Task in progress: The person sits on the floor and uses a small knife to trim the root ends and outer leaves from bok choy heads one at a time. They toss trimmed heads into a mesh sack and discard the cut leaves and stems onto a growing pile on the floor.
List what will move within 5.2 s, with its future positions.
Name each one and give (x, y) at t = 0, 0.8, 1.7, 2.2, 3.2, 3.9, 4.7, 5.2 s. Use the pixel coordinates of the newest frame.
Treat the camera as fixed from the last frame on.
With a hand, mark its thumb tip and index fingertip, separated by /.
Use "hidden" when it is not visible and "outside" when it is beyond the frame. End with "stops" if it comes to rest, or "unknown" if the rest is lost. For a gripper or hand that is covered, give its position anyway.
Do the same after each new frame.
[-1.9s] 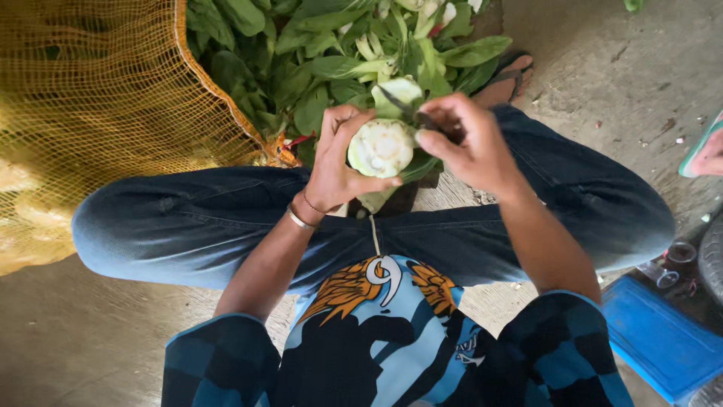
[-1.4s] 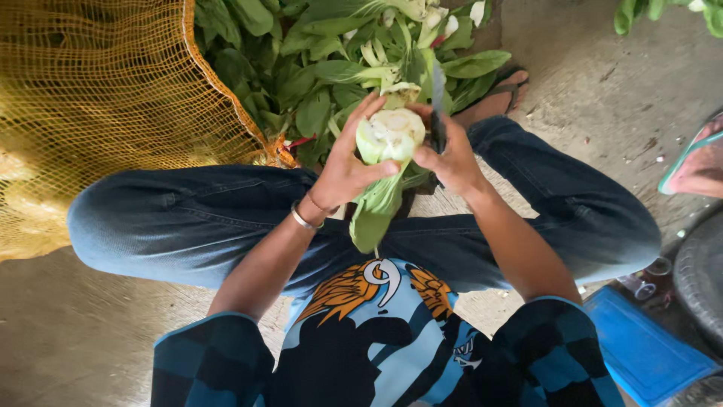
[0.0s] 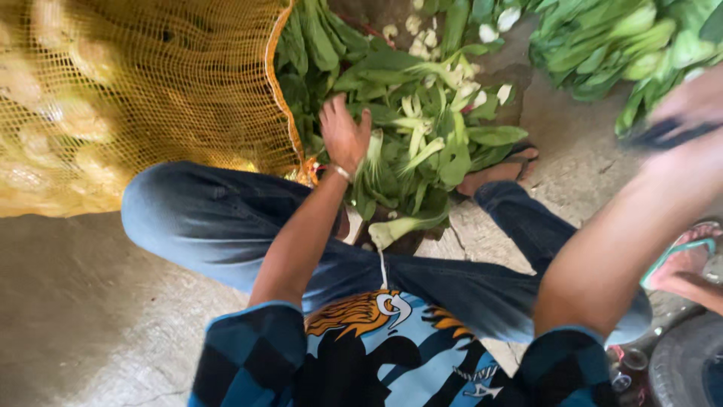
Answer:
small black-handled knife: (667, 136) (530, 190) (507, 167) (487, 192) (452, 210) (468, 214) (474, 219) (489, 214)
bok choy head: hidden (353, 26) (459, 167) (432, 169) (437, 178) (430, 186) (433, 207) (430, 196)
left hand: (369, 115)/(344, 93) (330, 10)/(342, 4) (438, 231)/(448, 136) (440, 208)/(441, 134) (435, 214)/(445, 144) (425, 219)/(433, 150) (420, 241)/(437, 175) (430, 240)/(430, 159)
right hand: outside (520, 183)/(522, 163) (436, 198)/(489, 149) (471, 208)/(493, 172) (461, 224)/(483, 207) (472, 226)/(496, 209) (472, 235)/(499, 217) (453, 241)/(479, 175)

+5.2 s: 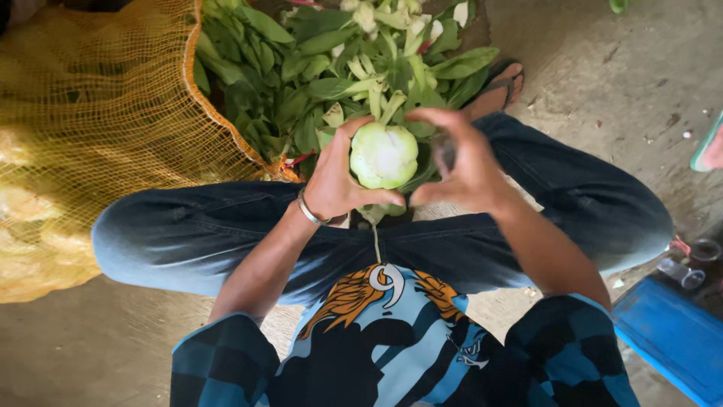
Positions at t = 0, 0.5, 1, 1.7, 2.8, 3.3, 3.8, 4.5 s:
small black-handled knife: (444, 156) (420, 140) (432, 126) (391, 194) (394, 118) (463, 72) (555, 10) outside
bok choy head: (383, 156) (390, 153) (341, 128) (360, 182) (367, 153) (387, 136) outside hidden
left hand: (399, 201)/(368, 118) (394, 187)/(373, 117) (358, 161)/(336, 92) (350, 216)/(384, 160) (353, 113)/(363, 100) (391, 151)/(367, 125) (418, 188)/(405, 138) (404, 238)/(412, 222)
right hand: (414, 197)/(423, 118) (394, 184)/(410, 122) (418, 171)/(433, 112) (406, 206)/(422, 178) (401, 134)/(374, 137) (404, 129)/(385, 140) outside outside

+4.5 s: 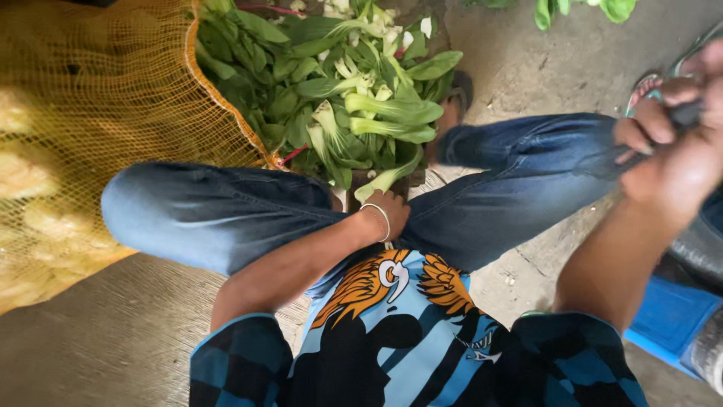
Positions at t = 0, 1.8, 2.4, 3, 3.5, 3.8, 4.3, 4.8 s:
small black-handled knife: (672, 122) hidden (385, 106) (345, 33) (330, 17) (381, 19) (388, 67) (436, 31)
bok choy head: hidden hidden outside outside outside outside (374, 18) (355, 2)
left hand: (397, 225)/(401, 211) (252, 79)/(218, 71) (263, 48)/(227, 22) (270, 69)/(264, 51) (331, 116)/(319, 98) (358, 85)/(327, 11) (367, 100)/(356, 45) (360, 86)/(347, 43)
right hand: (699, 107)/(686, 95) (345, 126)/(340, 113) (375, 107)/(368, 106) (329, 38)/(325, 38) (295, 20)/(309, 10) (348, 69)/(360, 4) (382, 91)/(379, 51) (419, 38)/(421, 18)

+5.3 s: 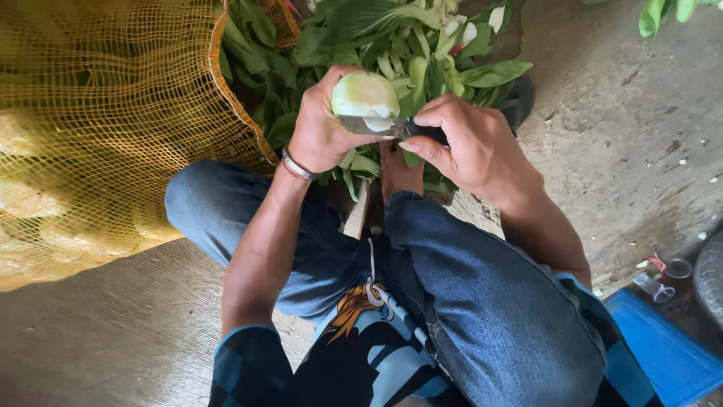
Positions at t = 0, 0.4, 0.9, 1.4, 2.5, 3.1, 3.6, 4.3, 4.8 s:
small black-handled knife: (390, 127) (389, 136) (415, 145) (426, 129) (396, 142) (410, 126) (388, 154) (393, 166) (389, 172)
bok choy head: (364, 99) (368, 115) (372, 152) (380, 145) (373, 116) (369, 128) (370, 126) (371, 143) (367, 148)
left hand: (390, 135)/(369, 80) (393, 159)/(379, 97) (388, 186)/(384, 129) (394, 178)/(377, 109) (385, 149)/(362, 92) (394, 151)/(377, 105) (395, 144)/(376, 94) (394, 165)/(380, 126) (385, 162)/(378, 133)
right hand: (405, 146)/(424, 118) (407, 153)/(426, 126) (422, 157)/(433, 136) (399, 178)/(403, 114) (403, 158)/(424, 133) (412, 149)/(433, 124) (400, 171)/(419, 145) (397, 182)/(415, 158) (397, 189)/(413, 166)

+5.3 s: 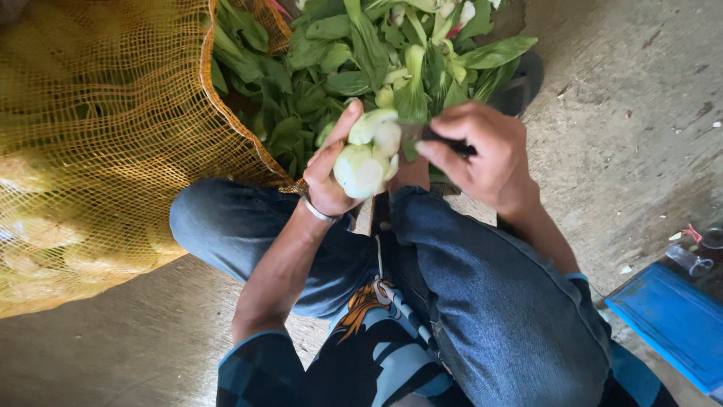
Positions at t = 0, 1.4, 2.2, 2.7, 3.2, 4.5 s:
small black-handled knife: (427, 133) (446, 109) (455, 64) (464, 18) (406, 48) (421, 53)
bok choy head: (367, 155) (372, 138) (411, 87) hidden hidden hidden
left hand: (334, 137)/(362, 101) (359, 97)/(358, 80) (403, 153)/(398, 103) (324, 111)/(299, 93) (271, 64)/(224, 77) (281, 58)/(219, 59)
right hand: (419, 149)/(440, 131) (428, 112)/(429, 115) (424, 67)/(426, 66) outside (389, 61)/(380, 42) (403, 65)/(394, 50)

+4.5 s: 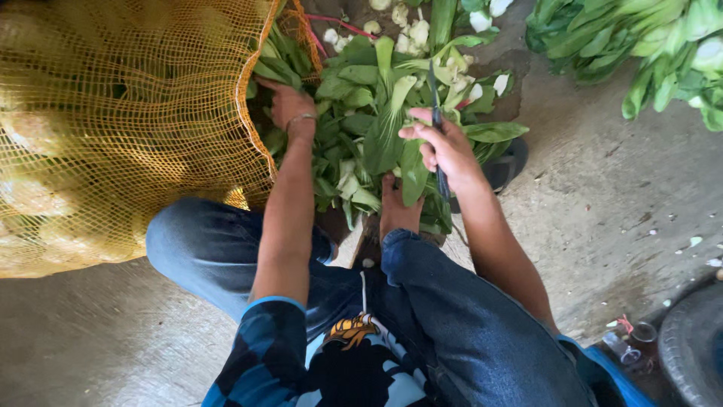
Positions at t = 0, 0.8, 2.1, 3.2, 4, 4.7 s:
small black-handled knife: (436, 122) (460, 130) (440, 166) (427, 159) (395, 194) (393, 208)
bok choy head: (277, 66) (424, 130) (389, 171) (373, 179) (369, 175) (377, 194)
left hand: (304, 91)/(245, 77) (397, 198)/(383, 132) (395, 203)/(384, 145) (384, 191)/(388, 142) (380, 213)/(385, 164) (383, 228)/(393, 177)
right hand: (419, 128)/(412, 113) (429, 142)/(438, 113) (399, 188)/(417, 154) (417, 182)/(435, 167) (408, 207)/(430, 180) (404, 219)/(427, 191)

